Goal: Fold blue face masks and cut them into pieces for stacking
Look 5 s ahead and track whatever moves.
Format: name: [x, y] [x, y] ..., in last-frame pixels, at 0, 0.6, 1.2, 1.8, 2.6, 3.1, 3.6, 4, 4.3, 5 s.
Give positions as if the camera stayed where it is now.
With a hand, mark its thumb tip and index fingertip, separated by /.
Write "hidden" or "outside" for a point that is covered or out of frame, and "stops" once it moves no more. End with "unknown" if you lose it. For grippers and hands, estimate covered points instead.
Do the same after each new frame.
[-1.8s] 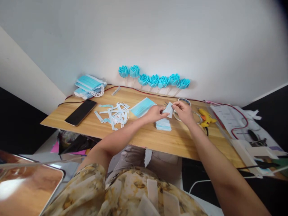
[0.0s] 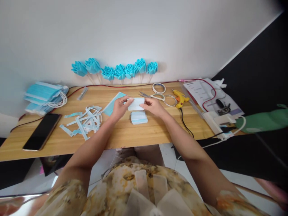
folded white-blue mask piece: [136, 104] [143, 100] [150, 109] [139, 116] hidden hidden hidden hidden hidden hidden
stack of cut mask pieces: [139, 118] [139, 118] [139, 118] [139, 118] [138, 119] [132, 113] [134, 117] [134, 115] [134, 115] [133, 118]
left hand: [133, 99]/[132, 103] [139, 106]/[135, 110] [137, 129]/[138, 121] [137, 128]/[139, 125] [139, 130]/[140, 129] [138, 120]/[126, 101] [137, 120]/[128, 104] [136, 119]/[129, 103] [136, 120]/[129, 104] [136, 125]/[127, 107]

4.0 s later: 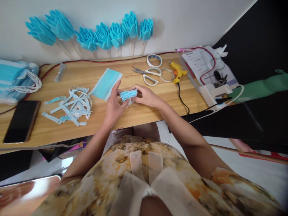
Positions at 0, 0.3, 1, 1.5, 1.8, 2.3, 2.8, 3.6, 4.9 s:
stack of cut mask pieces: [129, 95] [128, 95] [128, 97] [128, 97] [128, 96] [128, 98] [126, 99] [125, 102] [112, 127]
left hand: [131, 98]/[121, 80] [131, 100]/[121, 82] [132, 105]/[119, 85] [129, 103]/[117, 85] [130, 104]/[118, 85] [126, 101]/[123, 89] [129, 103]/[127, 98] [128, 105]/[127, 107] [114, 114]/[116, 109]
right hand: [133, 99]/[130, 94] [132, 101]/[129, 92] [132, 102]/[128, 94] [132, 102]/[129, 94] [132, 102]/[128, 93] [132, 100]/[128, 95] [132, 100]/[130, 95] [129, 103]/[128, 92] [124, 116]/[128, 113]

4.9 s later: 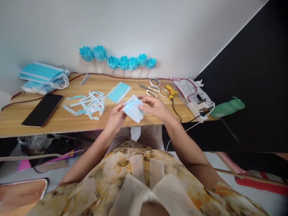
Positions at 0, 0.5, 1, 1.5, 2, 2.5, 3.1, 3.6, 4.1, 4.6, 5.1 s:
stack of cut mask pieces: [134, 109] [136, 104] [137, 94] [139, 100] [139, 100] [138, 101] [139, 101] [137, 101] [136, 100] [141, 100] [137, 98]
left hand: [131, 105]/[131, 104] [135, 104]/[133, 95] [137, 94]/[132, 87] [136, 104]/[137, 92] [136, 104]/[135, 94] [136, 105]/[135, 92] [137, 106]/[134, 92] [135, 104]/[133, 93] [135, 99]/[128, 86] [137, 104]/[132, 89] [137, 98]/[135, 98]
right hand: [139, 107]/[140, 107] [139, 103]/[134, 97] [141, 94]/[141, 93] [141, 103]/[137, 99] [140, 104]/[137, 93] [140, 105]/[137, 93] [139, 105]/[136, 95] [137, 107]/[136, 97] [139, 99]/[137, 97] [143, 98]/[140, 100] [140, 98]/[138, 95]

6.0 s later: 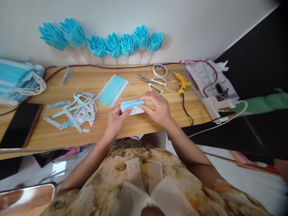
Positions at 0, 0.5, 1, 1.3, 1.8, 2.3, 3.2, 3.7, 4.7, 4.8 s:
stack of cut mask pieces: [133, 107] [133, 107] [132, 106] [132, 105] [131, 104] [134, 104] [133, 104] [128, 105] [108, 107] [121, 106]
left hand: [134, 108]/[133, 107] [134, 108]/[133, 107] [134, 107]/[133, 105] [134, 106]/[133, 106] [133, 106]/[132, 104] [135, 110]/[129, 95] [132, 104]/[124, 89] [126, 104]/[116, 90] [107, 108]/[94, 95] [118, 107]/[107, 93]
right hand: [139, 105]/[137, 101] [140, 103]/[140, 103] [139, 104]/[138, 102] [138, 104]/[136, 104] [138, 99]/[137, 93] [135, 103]/[137, 102] [136, 107]/[134, 94] [142, 96]/[143, 100] [111, 108]/[105, 90] [122, 103]/[116, 93]

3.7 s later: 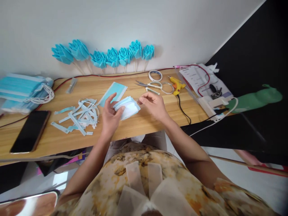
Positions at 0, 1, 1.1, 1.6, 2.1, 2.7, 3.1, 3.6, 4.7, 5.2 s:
stack of cut mask pieces: [127, 107] [109, 110] [121, 108] [137, 106] [130, 106] [132, 109] stops
left hand: [125, 107]/[116, 94] [108, 111]/[97, 100] [119, 109]/[108, 97] [132, 112]/[120, 93] [131, 104]/[130, 104] [133, 109]/[132, 108] [131, 108]/[131, 107] [128, 109]/[127, 103] [133, 112]/[127, 97] [129, 112]/[127, 110]
right hand: [139, 98]/[140, 102] [112, 110]/[107, 95] [121, 106]/[116, 97] [139, 104]/[133, 99] [136, 102]/[133, 95] [133, 105]/[134, 106] [133, 104]/[133, 105] [133, 107]/[130, 105] [135, 110]/[132, 106] [135, 110]/[134, 109]

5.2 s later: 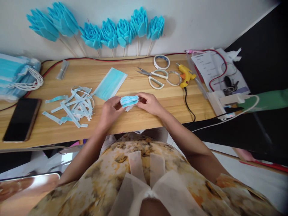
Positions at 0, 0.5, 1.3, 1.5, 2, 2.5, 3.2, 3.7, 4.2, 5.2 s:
stack of cut mask pieces: [129, 102] [130, 102] [131, 103] [133, 105] [134, 94] [134, 100] [132, 100] [133, 101] [135, 97] [137, 93]
left hand: [127, 104]/[126, 102] [128, 105]/[127, 104] [130, 107]/[128, 102] [130, 102]/[127, 95] [128, 96]/[126, 95] [130, 102]/[132, 98] [131, 104]/[129, 100] [132, 100]/[129, 101] [134, 101]/[129, 90] [144, 110]/[142, 95]
right hand: [135, 103]/[133, 101] [135, 104]/[133, 101] [133, 99]/[134, 101] [132, 100]/[132, 101] [136, 95]/[136, 92] [136, 103]/[132, 97] [135, 104]/[134, 100] [133, 104]/[134, 100] [136, 90]/[141, 94] [139, 86]/[137, 87]

